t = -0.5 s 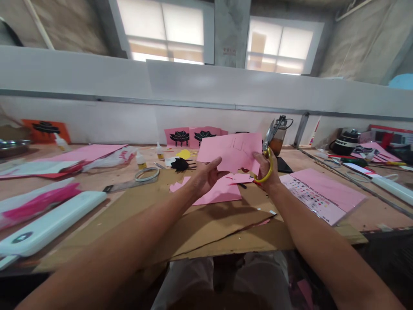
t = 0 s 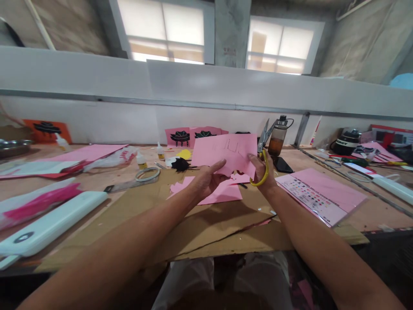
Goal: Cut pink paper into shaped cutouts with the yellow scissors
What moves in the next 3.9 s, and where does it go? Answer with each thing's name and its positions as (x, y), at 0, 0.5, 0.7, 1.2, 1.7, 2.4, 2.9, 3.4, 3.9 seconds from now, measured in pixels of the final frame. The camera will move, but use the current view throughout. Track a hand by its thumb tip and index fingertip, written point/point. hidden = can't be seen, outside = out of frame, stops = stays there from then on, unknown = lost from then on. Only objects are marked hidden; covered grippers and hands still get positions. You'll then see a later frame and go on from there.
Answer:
pink paper sheet with traced outline: (227, 154) (204, 141) (198, 132) (209, 132) (201, 140) (207, 135) stops
yellow-handled scissors: (261, 158) (254, 160) (247, 166) (242, 168) (237, 170) (242, 167) stops
left hand: (226, 161)/(226, 162) (209, 150)/(206, 149) (208, 139)/(207, 138) (214, 143)/(219, 142) (211, 149)/(207, 153) (217, 149)/(216, 150) (219, 150)/(218, 151) (219, 149)/(216, 154) (219, 149)/(215, 155)
right hand: (250, 156)/(254, 155) (247, 154)/(243, 154) (239, 158)/(238, 157) unknown

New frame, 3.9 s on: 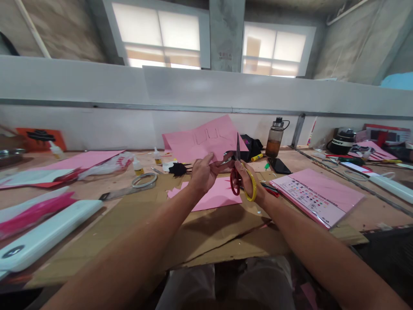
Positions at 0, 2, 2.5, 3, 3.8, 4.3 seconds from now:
left hand: (216, 152)/(212, 158) (212, 151)/(205, 154) (211, 150)/(202, 154) stops

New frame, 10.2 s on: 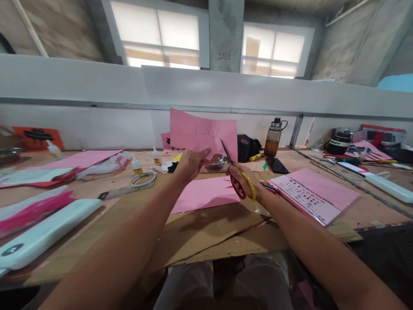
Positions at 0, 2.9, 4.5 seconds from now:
pink paper sheet with traced outline: (204, 136) hidden (207, 173)
right hand: (227, 166)/(230, 176) (223, 180)/(227, 180) (232, 172)/(235, 180)

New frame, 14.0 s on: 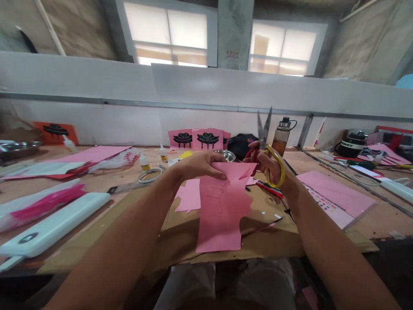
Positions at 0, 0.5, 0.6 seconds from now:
pink paper sheet with traced outline: (223, 205) (232, 200) (232, 179)
yellow-handled scissors: (267, 155) (257, 162) (268, 157)
left hand: (227, 180)/(226, 174) (229, 161)/(232, 160) (219, 147)/(230, 155)
right hand: (255, 156)/(252, 150) (247, 166)/(245, 158) (255, 158)/(256, 150)

